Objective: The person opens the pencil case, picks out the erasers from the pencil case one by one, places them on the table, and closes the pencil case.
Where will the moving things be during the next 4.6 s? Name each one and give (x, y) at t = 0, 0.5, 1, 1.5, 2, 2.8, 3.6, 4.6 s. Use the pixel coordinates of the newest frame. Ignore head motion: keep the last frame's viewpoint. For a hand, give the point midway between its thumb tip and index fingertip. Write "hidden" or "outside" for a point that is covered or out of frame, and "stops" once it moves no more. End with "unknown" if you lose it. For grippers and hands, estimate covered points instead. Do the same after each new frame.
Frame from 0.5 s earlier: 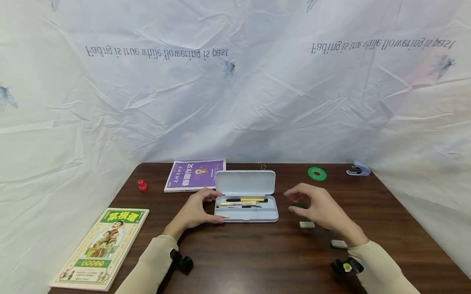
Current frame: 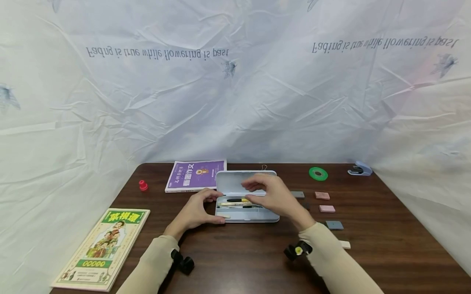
pale whitish eraser: (223, 215) (223, 215) (224, 210) (226, 206) (259, 191) (311, 215) (312, 241) (313, 240)
left hand: (225, 210) (225, 210) (225, 210) (225, 210) (225, 210) (225, 210) (225, 210) (221, 200)
right hand: (245, 193) (224, 214) (222, 220) (229, 211) (261, 193) (316, 219) (311, 244) (275, 196)

